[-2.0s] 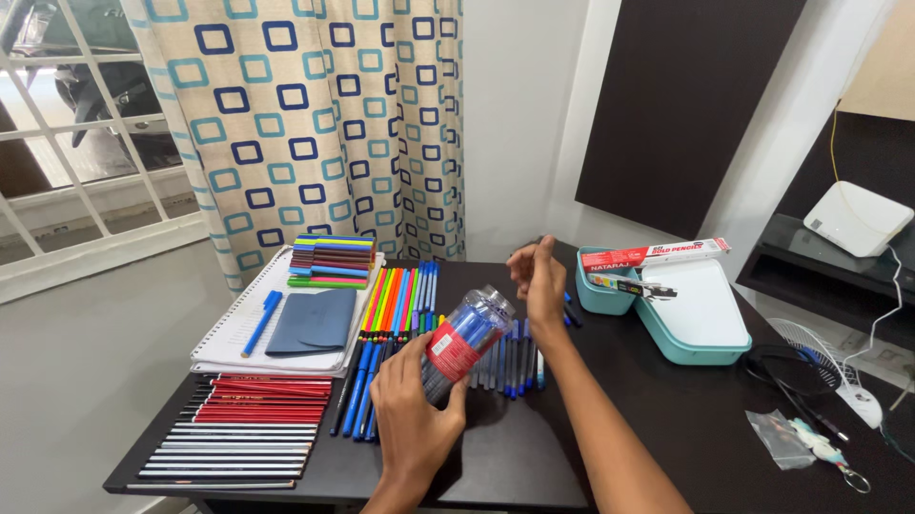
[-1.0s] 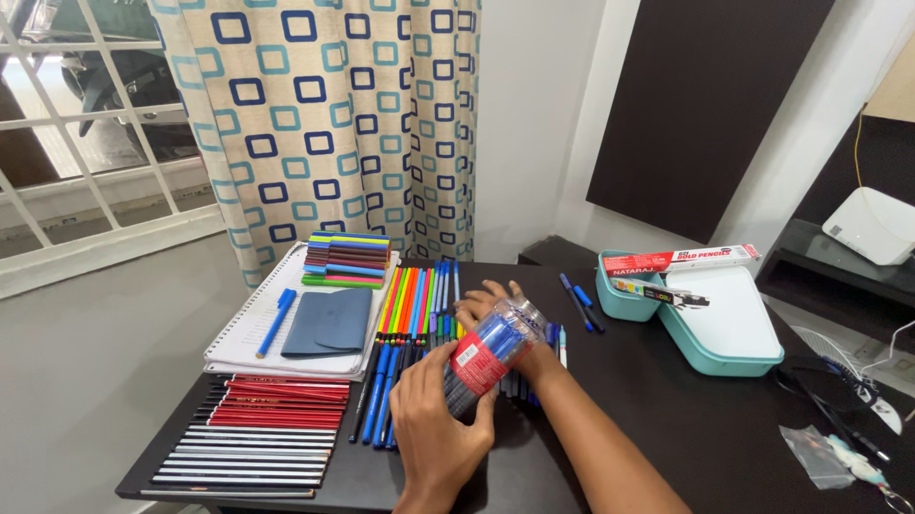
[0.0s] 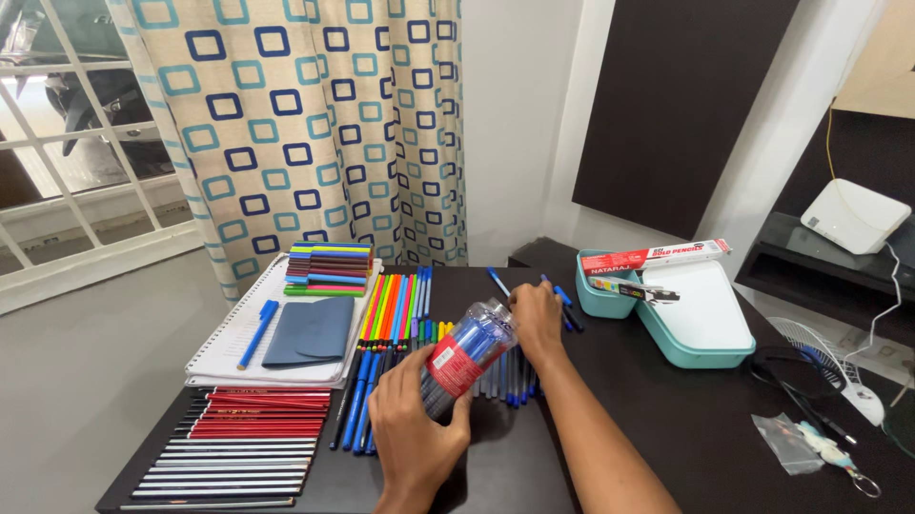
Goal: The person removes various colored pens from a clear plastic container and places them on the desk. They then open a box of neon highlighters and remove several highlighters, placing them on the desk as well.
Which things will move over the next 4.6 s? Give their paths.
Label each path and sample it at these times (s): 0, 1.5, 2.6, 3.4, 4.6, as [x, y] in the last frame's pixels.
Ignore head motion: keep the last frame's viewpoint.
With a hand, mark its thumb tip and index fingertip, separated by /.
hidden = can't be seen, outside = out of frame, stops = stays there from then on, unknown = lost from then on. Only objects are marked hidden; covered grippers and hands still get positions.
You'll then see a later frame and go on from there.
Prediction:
light blue capped pen: [502, 287] [522, 270] hidden hidden hidden
light blue capped pen: [427, 293] [427, 293] [427, 293] [427, 293] [469, 288]
right hand: [513, 305]/[512, 303] [494, 273]/[477, 264] [522, 253]/[475, 261] [444, 316]/[442, 301] [473, 320]/[480, 310]

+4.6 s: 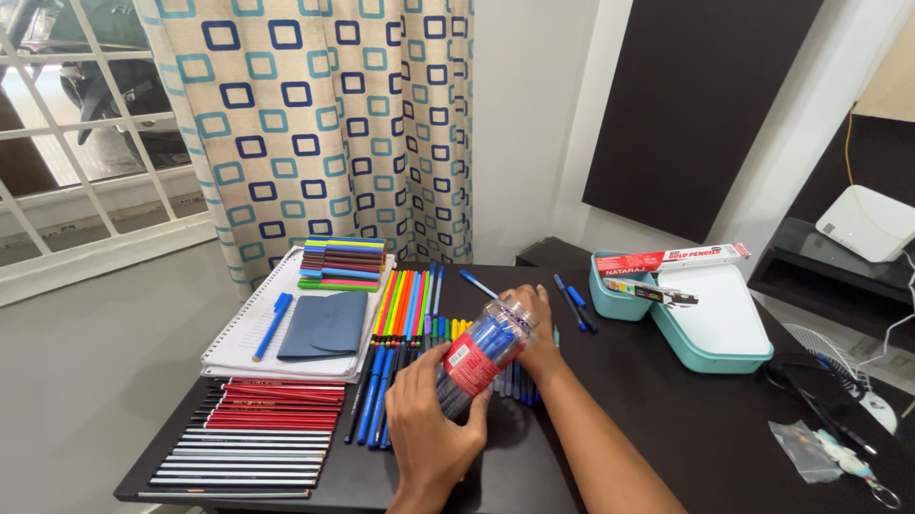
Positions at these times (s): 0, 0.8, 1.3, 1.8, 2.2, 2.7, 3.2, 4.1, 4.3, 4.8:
light blue capped pen: [482, 287] [547, 255] [544, 250] [524, 257] [509, 265] [499, 280] hidden hidden hidden hidden
right hand: [485, 319]/[492, 309] [553, 267]/[549, 271] [537, 265]/[572, 227] [506, 288]/[550, 217] [499, 287]/[521, 232] [496, 291]/[503, 258] [503, 290]/[503, 285] [453, 307]/[446, 298] [442, 304]/[433, 298] [451, 299]/[444, 299]

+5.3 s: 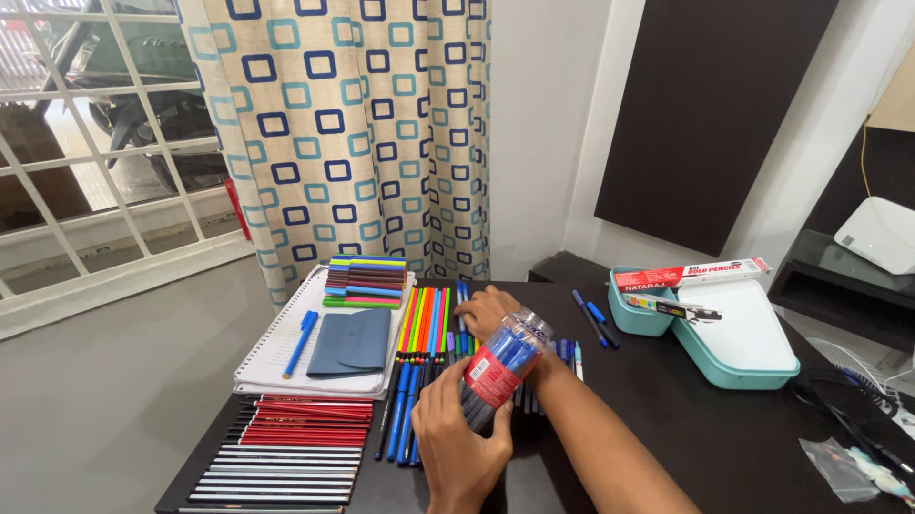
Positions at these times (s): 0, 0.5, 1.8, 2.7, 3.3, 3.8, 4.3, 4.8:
light blue capped pen: [466, 300] [545, 285] [549, 273] hidden hidden hidden hidden hidden
light blue capped pen: [460, 306] [538, 296] [556, 314] [556, 314] [540, 304] [548, 285] [554, 275] [560, 273]
right hand: [470, 315]/[462, 314] [541, 318]/[537, 311] [555, 282]/[572, 247] [530, 304]/[526, 296] [534, 319]/[540, 316] [548, 306]/[552, 287] [540, 293]/[580, 239] [545, 286]/[604, 237]

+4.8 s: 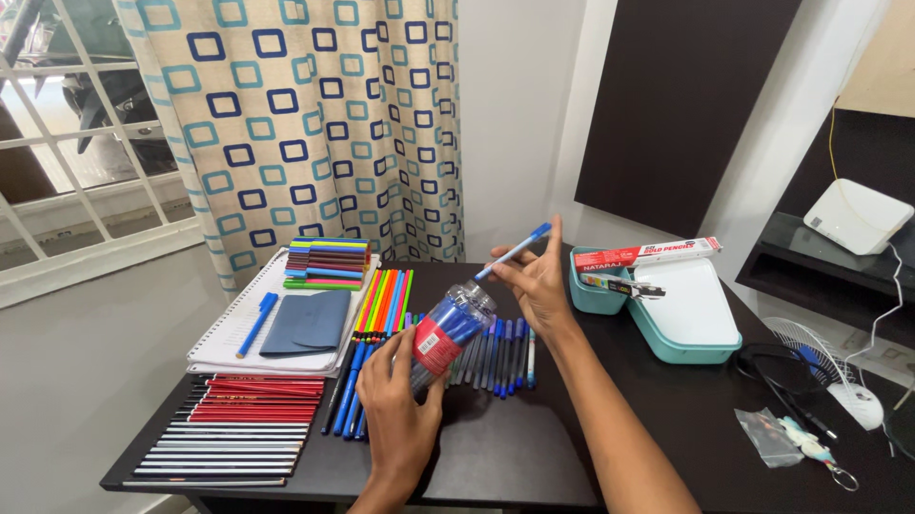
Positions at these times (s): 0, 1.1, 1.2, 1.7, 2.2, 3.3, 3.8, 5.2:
clear plastic pen jar with red label: [446, 337] [438, 335] [438, 335] [440, 334] [446, 337] [489, 374] [470, 367] [443, 347]
light blue capped pen: [510, 253] [463, 273] [465, 276] hidden hidden hidden hidden hidden
left hand: [443, 375]/[409, 328] [441, 373]/[398, 332] [441, 373]/[399, 330] [441, 374]/[399, 329] [445, 377]/[405, 329] [481, 420]/[453, 354] [468, 411]/[432, 353] [450, 384]/[403, 340]
right hand: [499, 266]/[561, 217] [480, 264]/[470, 249] [479, 265]/[471, 255] [476, 268]/[462, 280] [514, 255]/[501, 280] [516, 375]/[539, 326] [530, 328]/[531, 337] [521, 276]/[520, 264]

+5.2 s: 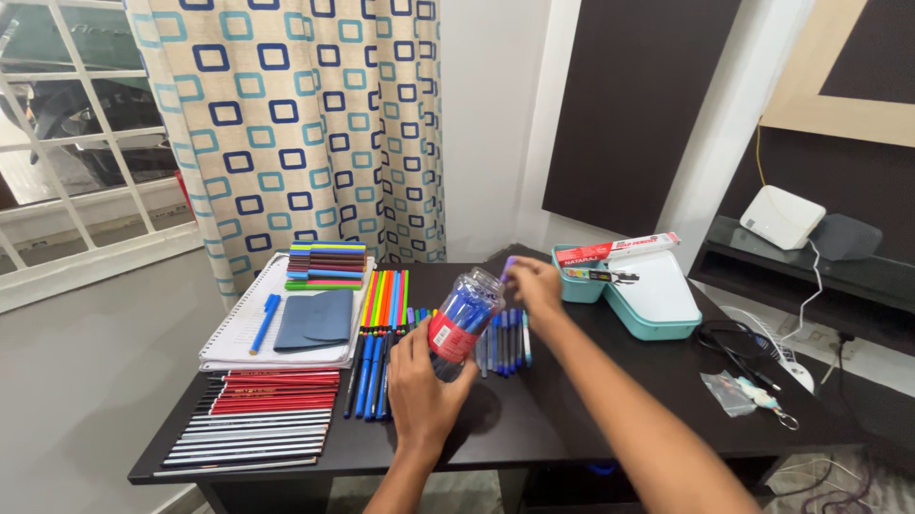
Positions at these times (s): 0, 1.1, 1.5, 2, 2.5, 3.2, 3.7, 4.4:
clear plastic pen jar with red label: [460, 324] [477, 339] [479, 340] [478, 343] [472, 342] [464, 336] [450, 339] [438, 341]
left hand: [468, 356]/[425, 319] [499, 379]/[458, 333] [501, 380]/[463, 334] [501, 380]/[464, 336] [492, 383]/[461, 340] [478, 365]/[437, 327] [468, 362]/[428, 327] [456, 357]/[423, 326]
right hand: [512, 269]/[510, 259] [531, 238]/[527, 210] [492, 261]/[486, 231] [482, 302]/[475, 286] [499, 296]/[479, 307] [495, 317]/[495, 304] [471, 329]/[485, 317] [490, 273]/[496, 272]

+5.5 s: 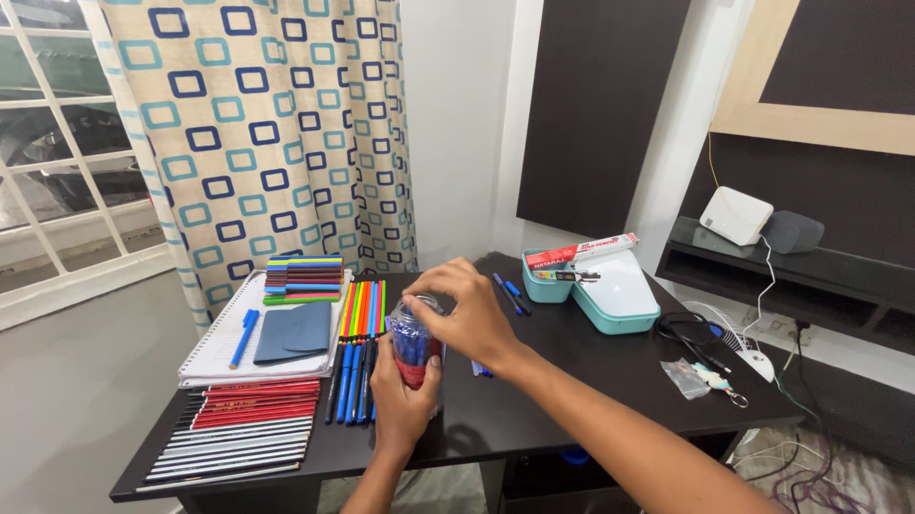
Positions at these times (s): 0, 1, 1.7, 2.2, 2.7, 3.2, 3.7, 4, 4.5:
lavender pen: [475, 366] [471, 349] [460, 328] [443, 250] [419, 285] hidden hidden hidden hidden
right hand: [411, 302]/[412, 289] [462, 332]/[471, 328] [458, 310]/[466, 317] [444, 235]/[454, 186] [414, 296]/[418, 256] [424, 315]/[429, 313] [465, 285]/[462, 287] [474, 325]/[474, 322] [461, 337]/[471, 336]

